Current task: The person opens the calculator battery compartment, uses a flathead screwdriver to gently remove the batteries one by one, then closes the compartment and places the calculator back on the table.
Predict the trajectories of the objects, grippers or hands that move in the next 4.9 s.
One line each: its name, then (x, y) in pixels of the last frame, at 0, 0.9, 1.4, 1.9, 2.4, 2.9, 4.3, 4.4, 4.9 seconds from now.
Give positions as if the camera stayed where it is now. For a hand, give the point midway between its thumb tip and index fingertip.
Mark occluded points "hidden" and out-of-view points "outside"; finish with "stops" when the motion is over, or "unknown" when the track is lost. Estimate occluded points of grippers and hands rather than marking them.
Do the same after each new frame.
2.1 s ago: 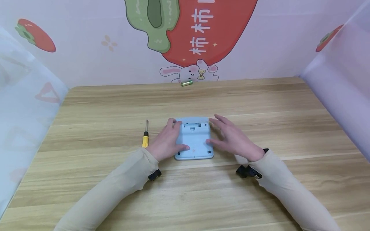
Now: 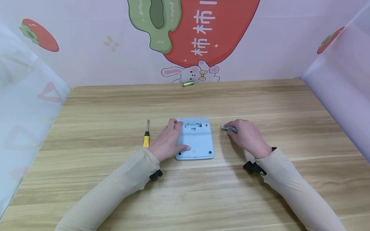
small light blue battery cover: (230, 128) (218, 122) (207, 122) (198, 124) (194, 126) stops
left hand: (186, 135) (186, 135) (186, 135) (186, 135) (186, 135) (186, 135) (186, 134) (185, 132) (178, 129)
right hand: (228, 130) (214, 124) (204, 126) (196, 127) (191, 128) (190, 129) (194, 128) (196, 127) (203, 128)

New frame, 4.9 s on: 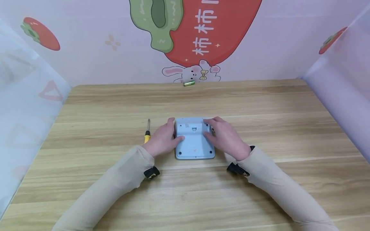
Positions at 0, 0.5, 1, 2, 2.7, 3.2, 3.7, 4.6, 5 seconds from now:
light blue calculator: (194, 139) (195, 139) (195, 137) (195, 133) (194, 130) stops
left hand: (179, 128) (179, 127) (177, 119) (184, 122) (191, 124) (192, 123) (190, 121) (186, 125) (181, 125)
right hand: (203, 128) (203, 129) (203, 127) (201, 123) (197, 120) (197, 119) (200, 118) (210, 111) (211, 115)

